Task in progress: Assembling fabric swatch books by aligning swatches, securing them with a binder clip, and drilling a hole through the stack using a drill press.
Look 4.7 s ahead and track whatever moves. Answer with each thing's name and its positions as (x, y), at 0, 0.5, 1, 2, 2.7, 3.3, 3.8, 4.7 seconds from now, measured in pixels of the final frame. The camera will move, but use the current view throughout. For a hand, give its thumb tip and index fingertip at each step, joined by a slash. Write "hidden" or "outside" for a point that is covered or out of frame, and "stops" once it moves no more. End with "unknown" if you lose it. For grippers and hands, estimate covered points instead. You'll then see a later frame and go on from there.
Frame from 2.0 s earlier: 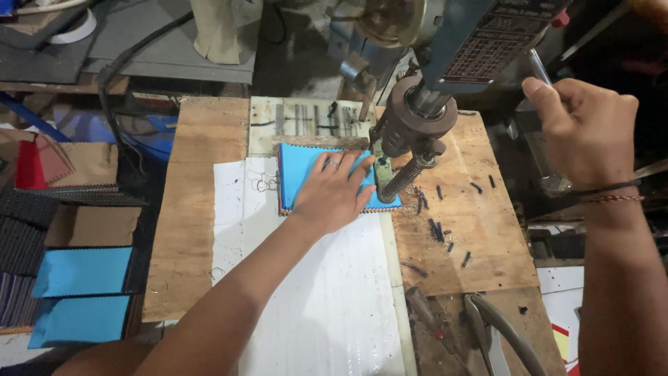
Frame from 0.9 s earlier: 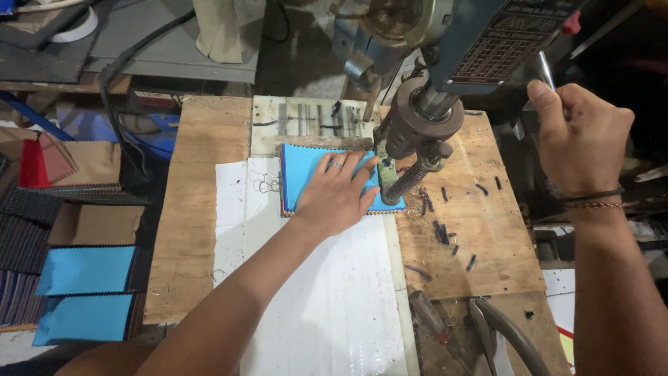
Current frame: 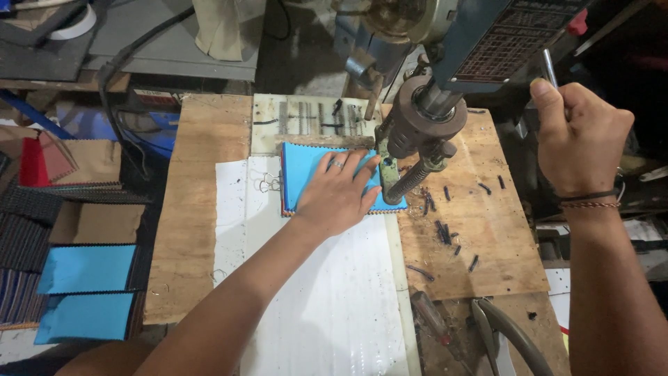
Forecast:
drill press feed handle with red knobs: (549, 69) (550, 71) (547, 71) (543, 73) (540, 74) (538, 75) (535, 75) (528, 79)
right hand: (541, 80)/(562, 135) (541, 82)/(554, 133) (538, 82)/(547, 130) (534, 83)/(546, 130) (532, 82)/(541, 131) (531, 82)/(538, 128) (528, 81)/(531, 123) (523, 82)/(523, 118)

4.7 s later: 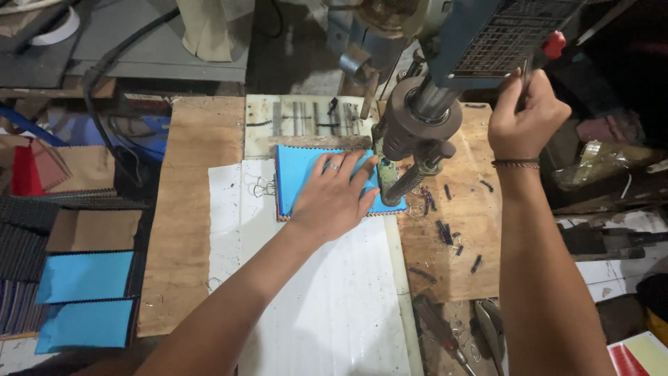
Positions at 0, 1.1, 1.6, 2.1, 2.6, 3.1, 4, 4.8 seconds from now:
binder-clipped fabric swatch stack with blue and green faces: (336, 183) (334, 184) (337, 185) (333, 182) (335, 178) (336, 176) (344, 353) (344, 350)
drill press feed handle with red knobs: (526, 71) (521, 82) (545, 75) (554, 50) (568, 10) stops
dark-handled screwdriver: (443, 334) (443, 334) (443, 334) (443, 334) (443, 334) (432, 325) outside outside
left hand: (377, 191)/(373, 156) (377, 192)/(372, 157) (380, 194)/(375, 158) (373, 190)/(371, 160) (324, 217)/(330, 184) (308, 195)/(323, 181) (392, 310)/(350, 281) (375, 305)/(361, 279)
right hand: (521, 75)/(522, 111) (523, 82)/(523, 107) (542, 81)/(546, 121) unknown

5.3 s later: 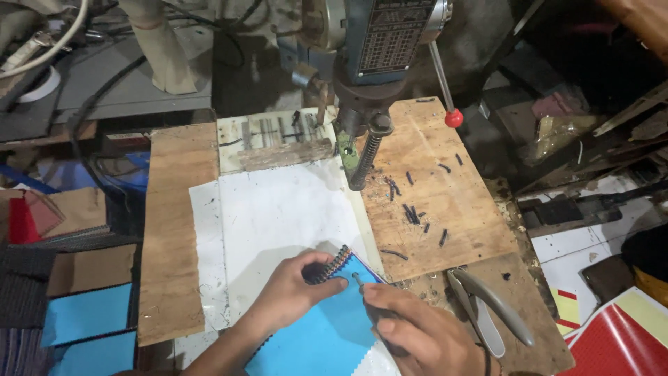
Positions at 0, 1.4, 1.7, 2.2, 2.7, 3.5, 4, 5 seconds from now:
binder-clipped fabric swatch stack with blue and green faces: (322, 327) (324, 321) (324, 321) (325, 329) (328, 337) (293, 317) (294, 328) (292, 324)
dark-handled screwdriver: (395, 316) (450, 335) (417, 294) (404, 335) stops
left hand: (345, 279)/(337, 264) (344, 278)/(333, 251) (343, 283)/(330, 255) (351, 292)/(340, 251) (321, 364)/(299, 337) (241, 358)/(262, 341) (274, 369)/(272, 345) (347, 350)/(355, 303)
right hand: (383, 336)/(389, 323) (480, 356)/(462, 319) (419, 293)/(403, 258) (350, 280)/(349, 277) (360, 286)/(354, 267) (363, 317)/(358, 315) (377, 340)/(370, 320) (368, 330)/(370, 337)

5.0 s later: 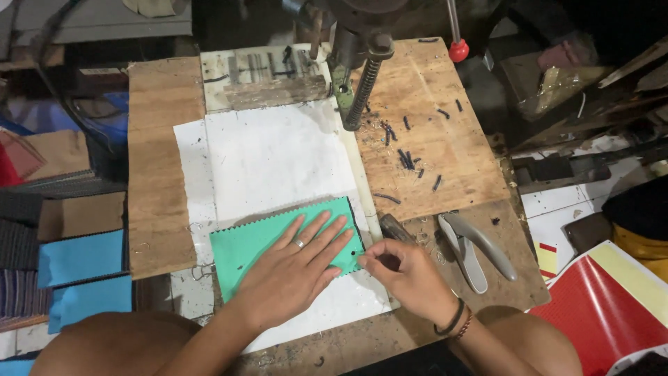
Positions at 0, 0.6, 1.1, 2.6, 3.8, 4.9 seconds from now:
binder-clipped fabric swatch stack with blue and green faces: (287, 251) (289, 249) (295, 251) (298, 249) (294, 252) (317, 161)
left hand: (341, 276)/(350, 232) (339, 276)/(347, 233) (227, 269)/(216, 237) (252, 241)/(223, 242) (219, 248)/(199, 217) (268, 222)/(271, 198)
right hand: (361, 259)/(363, 266) (367, 263)/(370, 270) (358, 229)/(367, 213) (342, 222)/(365, 206) (343, 220)/(358, 204) (370, 146)/(379, 139)

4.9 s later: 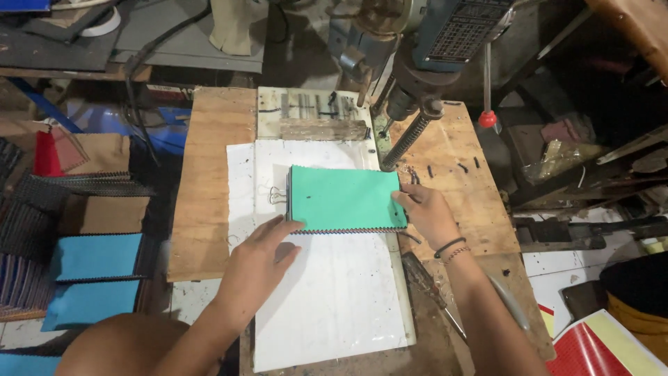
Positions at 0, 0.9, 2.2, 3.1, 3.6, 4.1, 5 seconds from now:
binder-clipped fabric swatch stack with blue and green faces: (345, 200) (341, 159) (340, 158) (339, 160) (335, 161) stops
left hand: (296, 249)/(301, 227) (294, 196)/(298, 178) (292, 195)/(298, 173) (290, 197)/(296, 175) (296, 202)/(295, 175) (291, 196)/(299, 181) (324, 199)/(317, 150)
right hand: (394, 192)/(401, 187) (399, 158)/(394, 157) (402, 186)/(403, 162) (387, 195)/(399, 156) (373, 193)/(397, 149) (380, 197)/(401, 166) (379, 197)/(399, 168)

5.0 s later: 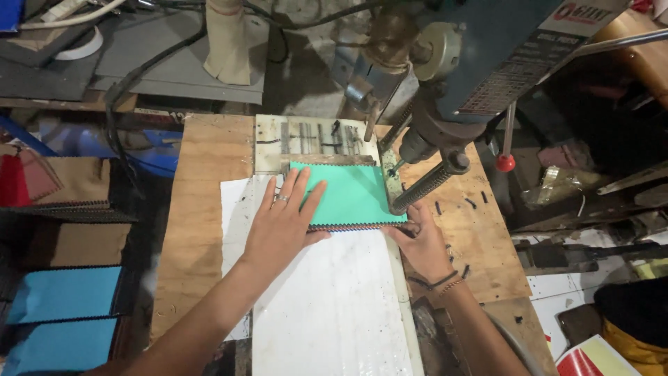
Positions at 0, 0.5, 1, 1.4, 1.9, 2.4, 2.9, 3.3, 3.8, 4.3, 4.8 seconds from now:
drill press feed handle with red knobs: (534, 78) (534, 78) (559, 78) (555, 74) (580, 15) (599, 26) (611, 44) (616, 61) (620, 68) (621, 71) (620, 78)
right hand: (387, 232)/(407, 200) (641, 144)/(607, 135) (584, 66)/(570, 112) (580, 47)/(593, 25) outside outside outside outside outside outside outside

